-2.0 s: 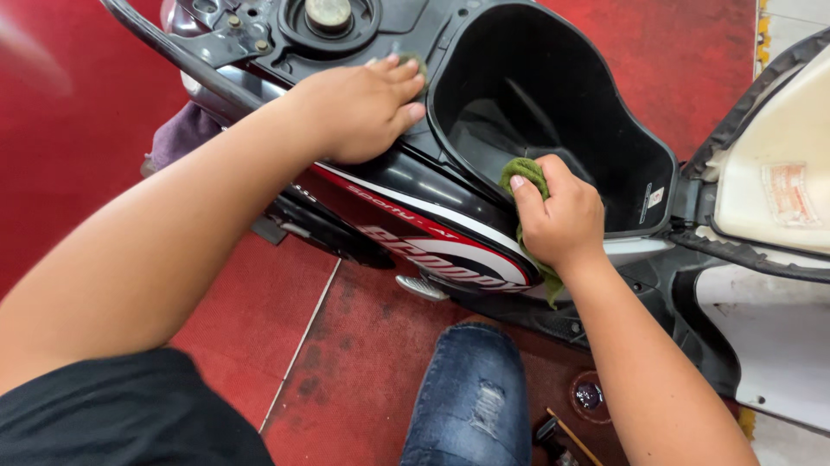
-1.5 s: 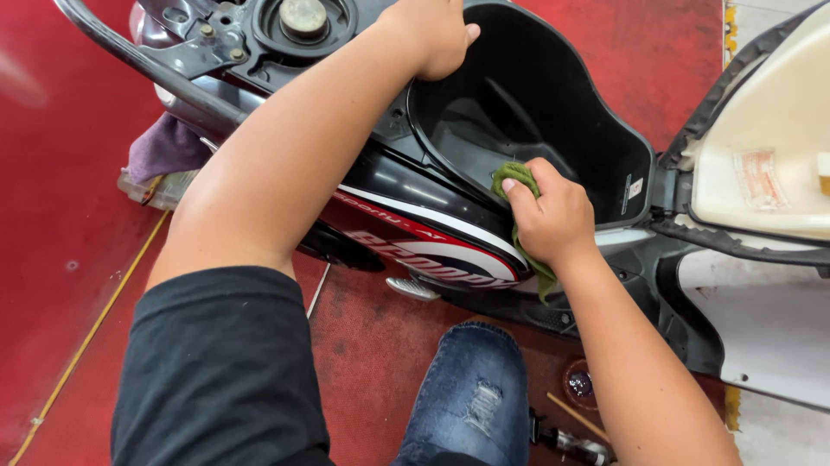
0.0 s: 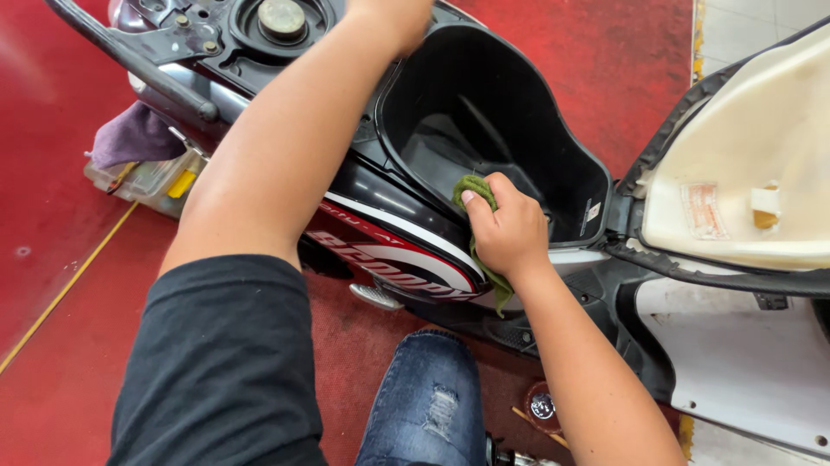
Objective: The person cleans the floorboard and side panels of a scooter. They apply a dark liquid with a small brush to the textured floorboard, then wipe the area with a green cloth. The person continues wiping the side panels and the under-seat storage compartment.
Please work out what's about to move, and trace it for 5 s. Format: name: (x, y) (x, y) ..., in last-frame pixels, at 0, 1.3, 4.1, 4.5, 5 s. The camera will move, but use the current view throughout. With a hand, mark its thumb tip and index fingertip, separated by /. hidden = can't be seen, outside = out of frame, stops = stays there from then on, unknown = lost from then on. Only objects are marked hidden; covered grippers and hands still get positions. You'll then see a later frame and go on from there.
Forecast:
left hand: (414, 28)/(418, 16) (386, 22)/(390, 20) (330, 14)/(333, 23) (384, 46)/(393, 38) unknown

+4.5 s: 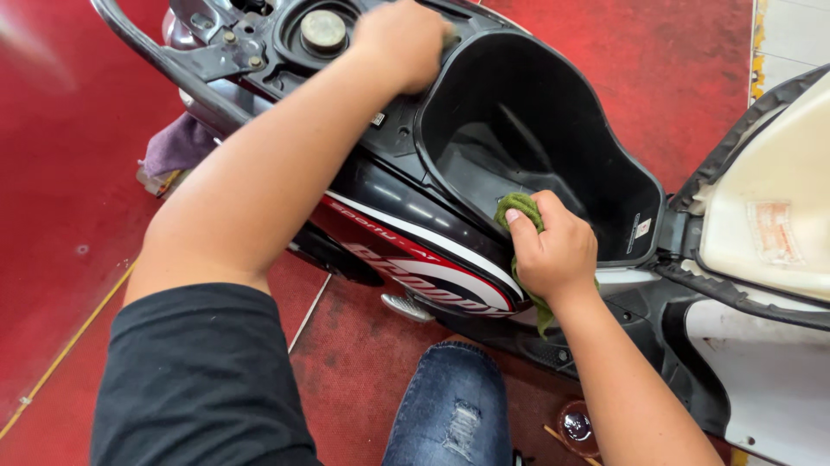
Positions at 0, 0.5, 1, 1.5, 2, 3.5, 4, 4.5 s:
green microfiber cloth: (520, 217) (524, 217) (525, 217) (521, 218) (509, 222) hidden (276, 96) (288, 65)
small dark olive rag: (449, 40) hidden hidden hidden hidden hidden outside (306, 14)

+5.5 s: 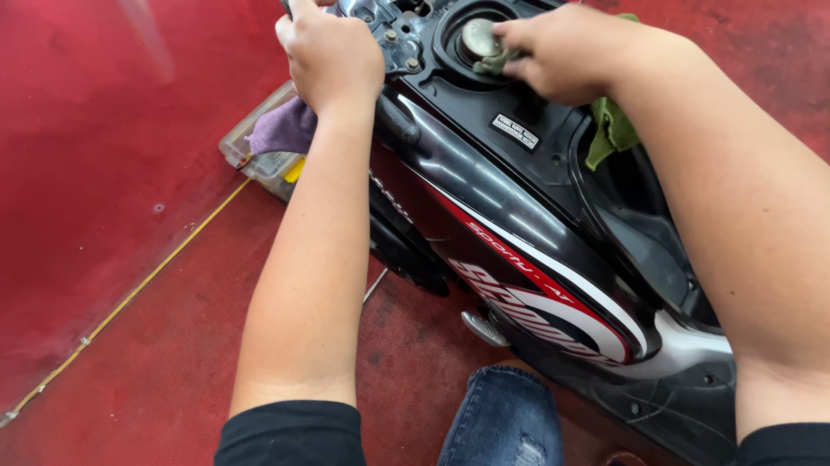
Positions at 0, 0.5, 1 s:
small dark olive rag: (495, 54) (472, 56) hidden
left hand: (329, 25)/outside (345, 10)/(319, 17) (352, 13)/(314, 23)
right hand: (519, 63)/(504, 46) (508, 55)/(466, 45) (544, 41)/(522, 31)

